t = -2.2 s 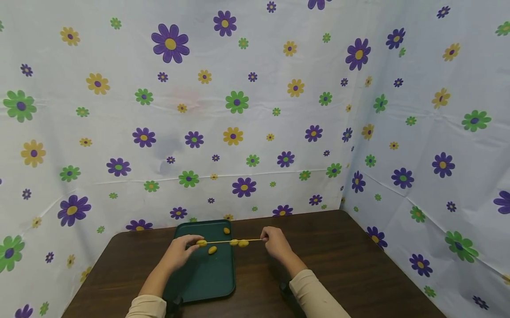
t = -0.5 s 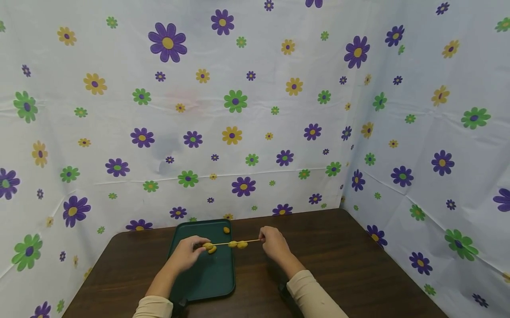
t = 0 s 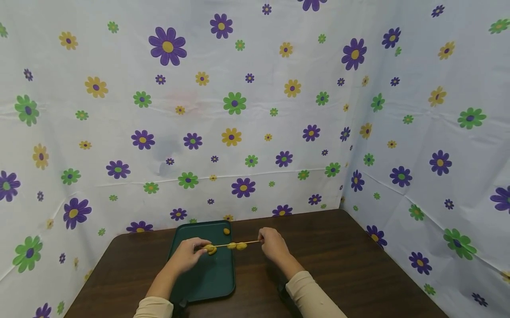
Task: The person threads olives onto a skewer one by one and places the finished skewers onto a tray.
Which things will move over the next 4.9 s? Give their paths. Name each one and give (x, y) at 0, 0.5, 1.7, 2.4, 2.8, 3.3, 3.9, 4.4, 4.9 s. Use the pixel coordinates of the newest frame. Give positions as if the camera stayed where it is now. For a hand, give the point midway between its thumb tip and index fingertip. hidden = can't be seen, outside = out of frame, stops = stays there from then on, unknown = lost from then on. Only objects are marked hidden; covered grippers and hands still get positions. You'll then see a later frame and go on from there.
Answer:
wooden skewer: (233, 245) (233, 245) (230, 245) (229, 246) (227, 246) (227, 244) (235, 240) (240, 238) (242, 238)
yellow-green olive: (232, 246) (231, 246) (228, 247) (227, 248) (226, 248) (225, 245) (233, 241) (238, 238) (240, 240)
yellow-green olive: (210, 247) (210, 248) (213, 248) (215, 248) (215, 249) (215, 246) (223, 242) (229, 238) (231, 240)

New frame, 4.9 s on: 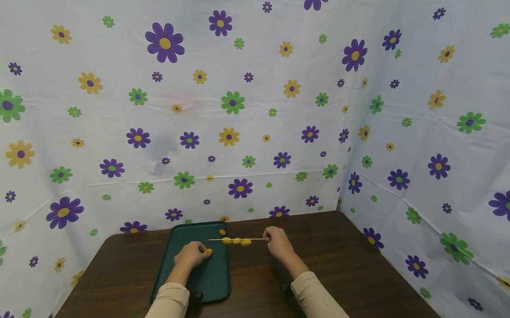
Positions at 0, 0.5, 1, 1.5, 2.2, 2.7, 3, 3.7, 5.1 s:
wooden skewer: (238, 239) (238, 239) (236, 240) (234, 241) (235, 241) (235, 242) (235, 243) (233, 243) (229, 246)
yellow-green olive: (246, 242) (246, 241) (244, 242) (243, 243) (244, 244) (243, 245) (243, 244) (241, 246) (238, 248)
yellow-green olive: (237, 241) (237, 241) (235, 241) (234, 242) (234, 243) (234, 244) (233, 244) (231, 245) (227, 247)
yellow-green olive: (227, 241) (227, 240) (226, 242) (224, 243) (223, 243) (223, 244) (223, 245) (221, 246) (218, 249)
yellow-green olive: (208, 252) (204, 250) (200, 244) (200, 242) (200, 244) (201, 245) (201, 246) (203, 247) (205, 248)
left hand: (205, 256) (201, 255) (198, 249) (198, 247) (198, 248) (199, 249) (201, 250) (203, 251) (205, 254)

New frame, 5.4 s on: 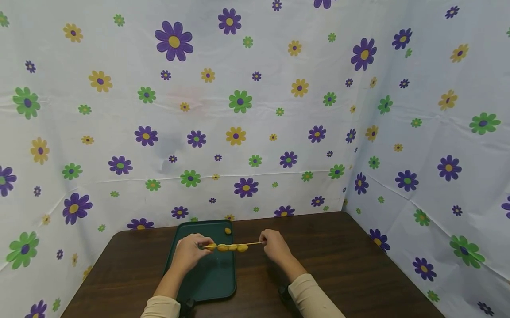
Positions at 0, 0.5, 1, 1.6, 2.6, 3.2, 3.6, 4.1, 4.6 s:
wooden skewer: (234, 246) (233, 245) (235, 243) (251, 236) (263, 224) (267, 224) (267, 225) (266, 226) (262, 229)
yellow-green olive: (242, 248) (241, 247) (244, 245) (258, 239) (271, 227) (275, 226) (275, 228) (274, 229) (270, 231)
yellow-green olive: (233, 247) (232, 247) (235, 245) (249, 238) (262, 225) (266, 224) (267, 226) (265, 228) (261, 230)
yellow-green olive: (222, 247) (221, 247) (224, 245) (239, 238) (253, 224) (258, 224) (257, 225) (256, 227) (252, 230)
yellow-green olive: (211, 246) (211, 246) (214, 244) (230, 236) (244, 222) (248, 221) (248, 223) (247, 225) (243, 228)
left hand: (211, 253) (211, 251) (209, 250) (199, 246) (218, 231) (226, 232) (228, 233) (225, 232) (222, 231)
right hand: (264, 246) (263, 246) (265, 244) (279, 238) (291, 228) (295, 227) (294, 228) (293, 230) (289, 231)

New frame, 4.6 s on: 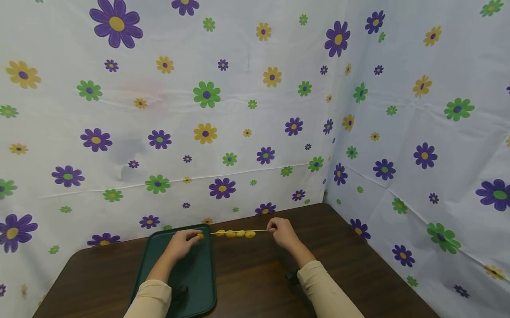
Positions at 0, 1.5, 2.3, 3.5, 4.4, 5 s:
wooden skewer: (241, 232) (234, 236) (233, 235) (230, 238) stops
yellow-green olive: (250, 234) (243, 238) (242, 238) (239, 240) stops
yellow-green olive: (241, 233) (233, 238) (232, 237) (229, 240) stops
yellow-green olive: (230, 234) (223, 238) (222, 238) (219, 241) stops
yellow-green olive: (221, 233) (213, 237) (212, 236) (209, 241) (206, 240) (205, 242)
yellow-green olive: (200, 236) (198, 238) (197, 237) (198, 242) (196, 244) (196, 247)
left hand: (198, 238) (193, 238) (194, 238) (194, 242) (195, 248) (195, 251)
right hand: (270, 232) (263, 236) (263, 237) (260, 239) stops

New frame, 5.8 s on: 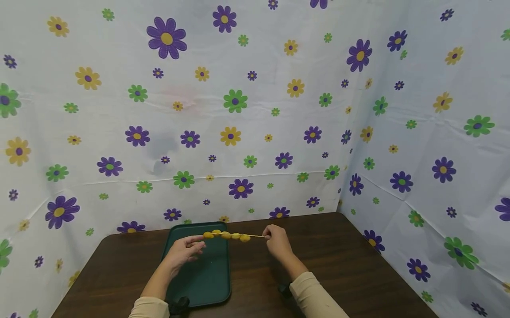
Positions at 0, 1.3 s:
wooden skewer: (237, 235) (213, 238)
yellow-green olive: (245, 238) (220, 241)
yellow-green olive: (235, 236) (212, 239)
yellow-green olive: (226, 235) (205, 237)
yellow-green olive: (217, 232) (199, 235)
yellow-green olive: (209, 235) (192, 236)
left hand: (201, 242) (160, 256)
right hand: (267, 240) (236, 246)

